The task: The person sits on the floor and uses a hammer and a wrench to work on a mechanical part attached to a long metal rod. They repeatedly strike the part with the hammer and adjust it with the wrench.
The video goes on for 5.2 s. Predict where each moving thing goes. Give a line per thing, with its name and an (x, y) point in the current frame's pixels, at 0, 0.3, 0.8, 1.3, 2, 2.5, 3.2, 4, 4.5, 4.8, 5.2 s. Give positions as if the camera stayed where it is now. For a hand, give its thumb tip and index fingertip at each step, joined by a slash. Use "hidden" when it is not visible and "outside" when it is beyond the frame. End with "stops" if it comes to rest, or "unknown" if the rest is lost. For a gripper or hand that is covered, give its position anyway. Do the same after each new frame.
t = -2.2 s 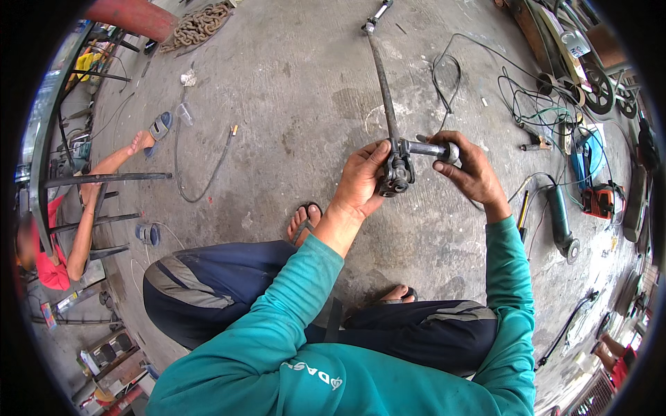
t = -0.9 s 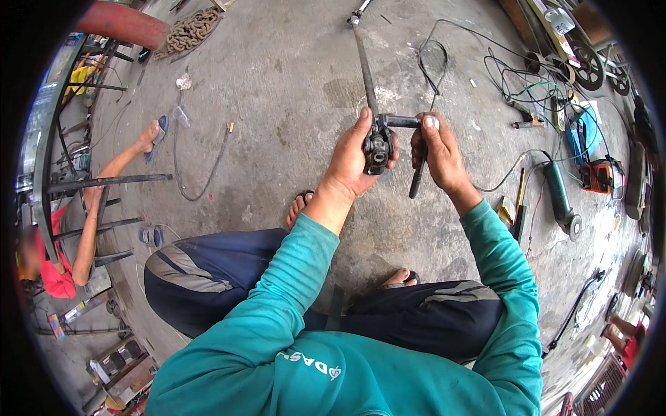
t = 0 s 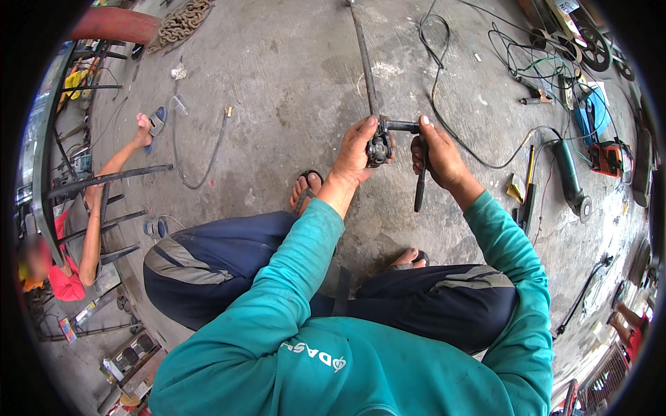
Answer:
long metal steering shaft with universal joints: (368, 76) (368, 69) (376, 86) (379, 83) (372, 62) (355, 8) (352, 3) (353, 24) (361, 47) stops
ratchet wrench with deep socket: (424, 161) (442, 162) (442, 173) (441, 174) (442, 179) (442, 180) (444, 180) (443, 153) (415, 114) (407, 113) (400, 108)
left hand: (370, 117)/(389, 123) (362, 108)/(391, 116) (373, 133)/(398, 129) (376, 129)/(402, 128) (368, 108)/(398, 104) (331, 26)/(377, 23) (318, 17)/(372, 21) (329, 41)/(371, 49) (351, 81)/(366, 90) (343, 82)/(361, 89) (339, 85)/(358, 91)
right hand: (425, 116)/(418, 135) (441, 116)/(438, 134) (424, 144)/(437, 155) (420, 145)/(432, 158) (423, 154)/(435, 162) (425, 155)/(437, 161) (425, 154)/(440, 159) (439, 121)/(437, 134) (424, 91)/(406, 90) (419, 92)/(403, 91) (407, 100)/(393, 94)

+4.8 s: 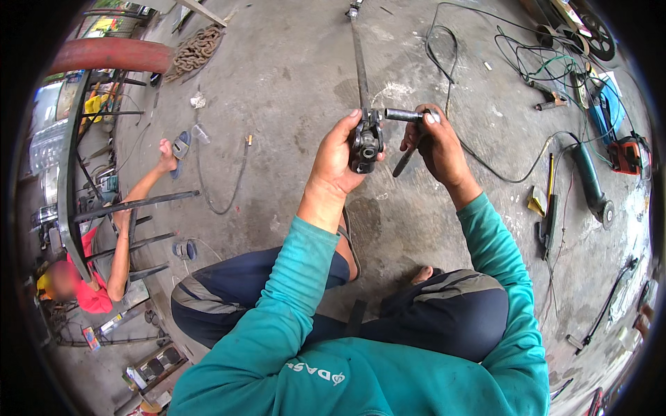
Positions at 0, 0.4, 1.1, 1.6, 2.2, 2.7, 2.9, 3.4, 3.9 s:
long metal steering shaft with universal joints: (361, 73) (361, 74) (361, 79) (364, 84) (360, 81) (367, 93) (373, 100) (364, 63) (363, 35)
ratchet wrench with deep socket: (417, 138) (410, 133) (411, 139) (412, 159) (409, 135) (414, 164) (421, 185) (459, 190) (460, 191)
left hand: (351, 111)/(370, 117) (348, 116)/(368, 119) (349, 119)/(371, 123) (351, 123)/(373, 126) (346, 122)/(370, 123) (364, 133)/(382, 136) (376, 142)/(389, 143) (348, 94)/(380, 99) (351, 42)/(387, 57)
right hand: (428, 114)/(413, 114) (416, 124)/(404, 118) (415, 129)/(407, 124) (421, 122)/(410, 136) (413, 132)/(404, 124) (423, 126)/(415, 147) (422, 132)/(418, 162) (445, 156)/(452, 165) (387, 98)/(402, 77)

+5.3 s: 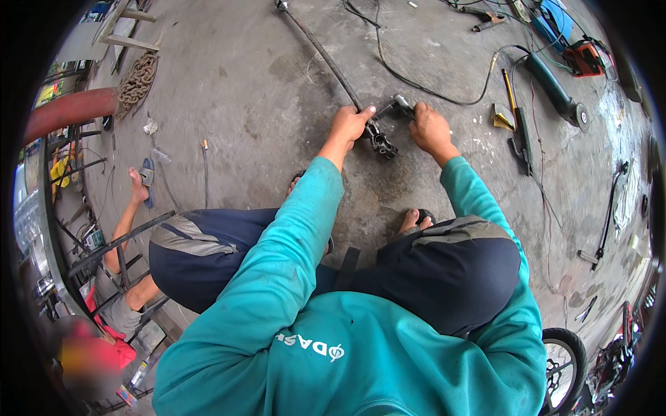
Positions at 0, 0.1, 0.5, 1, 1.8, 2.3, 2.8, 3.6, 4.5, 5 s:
long metal steering shaft with universal joints: (334, 68) (334, 68) (337, 71) (337, 72) (338, 70) (338, 72) (336, 72) (343, 81) (340, 77) (346, 89)
ratchet wrench with deep socket: (415, 118) (419, 113) (416, 125) (416, 127) (419, 136) (411, 126) (400, 124) (378, 80) (382, 110) (374, 87)
left hand: (373, 108)/(363, 121) (374, 108)/(362, 120) (372, 108)/(371, 118) (370, 105)/(378, 111) (388, 108)/(379, 109) (386, 107)/(377, 111) (382, 106)/(377, 113) (386, 104)/(377, 115) (378, 107)/(382, 112) (387, 109)/(377, 119)
right hand: (415, 121)/(420, 112) (417, 118)/(424, 110) (411, 126)/(416, 107) (412, 129)/(416, 110) (409, 126)/(415, 115) (424, 182)/(414, 164) (392, 162)/(387, 154) (342, 47)/(351, 56) (383, 122)/(376, 112) (351, 60)/(351, 64)

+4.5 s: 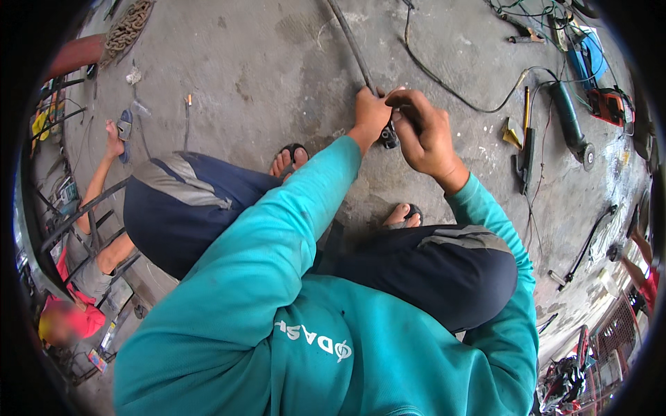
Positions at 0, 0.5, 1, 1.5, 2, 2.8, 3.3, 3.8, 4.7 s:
long metal steering shaft with universal joints: (355, 50) (359, 63) (352, 42) (350, 29) (341, 20) outside outside (339, 5) (349, 29)
ratchet wrench with deep socket: (408, 108) (402, 77) (449, 131) (490, 197) stops
left hand: (389, 90)/(391, 95) (399, 95)/(385, 102) (377, 83)/(384, 96) (376, 58)/(386, 77) (366, 49)/(379, 71) (328, 3)/outside (310, 0)/(345, 4) (346, 23)/(371, 21) (378, 69)/(385, 78)
right hand: (401, 116)/(395, 104) (378, 38)/(374, 40) (401, 81)/(418, 84) (378, 101)/(377, 114) (357, 118)/(366, 112) (362, 71)/(355, 30) (339, 57)/(325, 47) (380, 112)/(367, 85) (383, 145)/(382, 126)

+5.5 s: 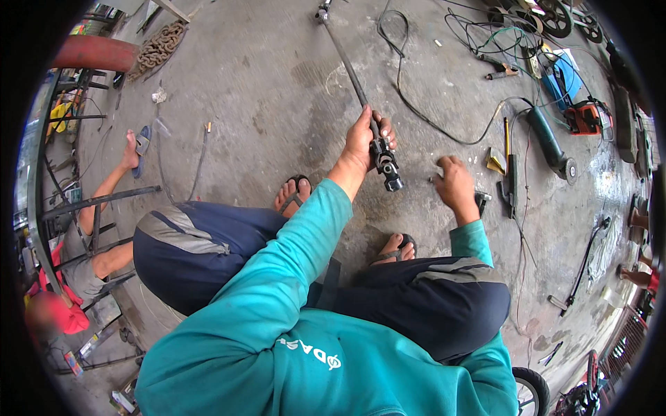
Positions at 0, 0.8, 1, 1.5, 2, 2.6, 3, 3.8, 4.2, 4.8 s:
long metal steering shaft with universal joints: (352, 75) (356, 70) (351, 72) (348, 76) (353, 81) (350, 82) (354, 96) (356, 90) (357, 95) (352, 97)
ratchet wrench with deep socket: (462, 190) (475, 114) (443, 110) (416, 109) (413, 112) (395, 96) (406, 107) (416, 140) (398, 118) (401, 115)
left hand: (365, 104)/(377, 119) (368, 91)/(379, 107) (367, 95)/(374, 110) (361, 101)/(369, 116) (368, 108)/(378, 123) (378, 122)/(389, 132) (371, 124)/(377, 138) (374, 117)/(379, 133) (371, 119)/(382, 133) (371, 123)/(376, 137)
right hand: (431, 172)/(436, 166) (473, 101)/(459, 117) (430, 99)/(430, 121) (416, 116)/(409, 123) (394, 106)/(401, 108) (362, 106)/(370, 117) (359, 75)/(364, 84) (396, 174)/(412, 172) (380, 110)/(390, 118) (374, 73)/(379, 86)

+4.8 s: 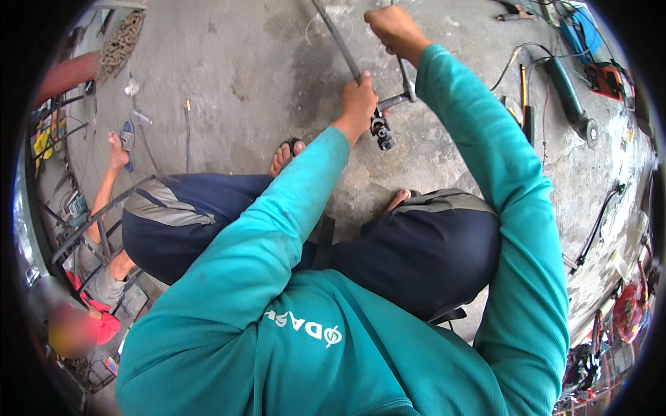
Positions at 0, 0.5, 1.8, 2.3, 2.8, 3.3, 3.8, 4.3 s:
long metal steering shaft with universal joints: (342, 47) (338, 32) outside outside outside (318, 1) (354, 49) (364, 42)
ratchet wrench with deep socket: (403, 69) (473, 126) stops
left hand: (368, 74)/(375, 89) (358, 59)/(373, 79) outside outside outside (329, 5)/(350, 4) (369, 57)/(373, 77) (365, 51)/(386, 64)
right hand: (366, 19)/(374, 32) (387, 82)/(411, 93) (292, 53)/(311, 64) (309, 28)/(312, 43) (334, 31)/(312, 55) (373, 104)/(370, 92) (389, 145)/(397, 139) (394, 143)/(397, 147)

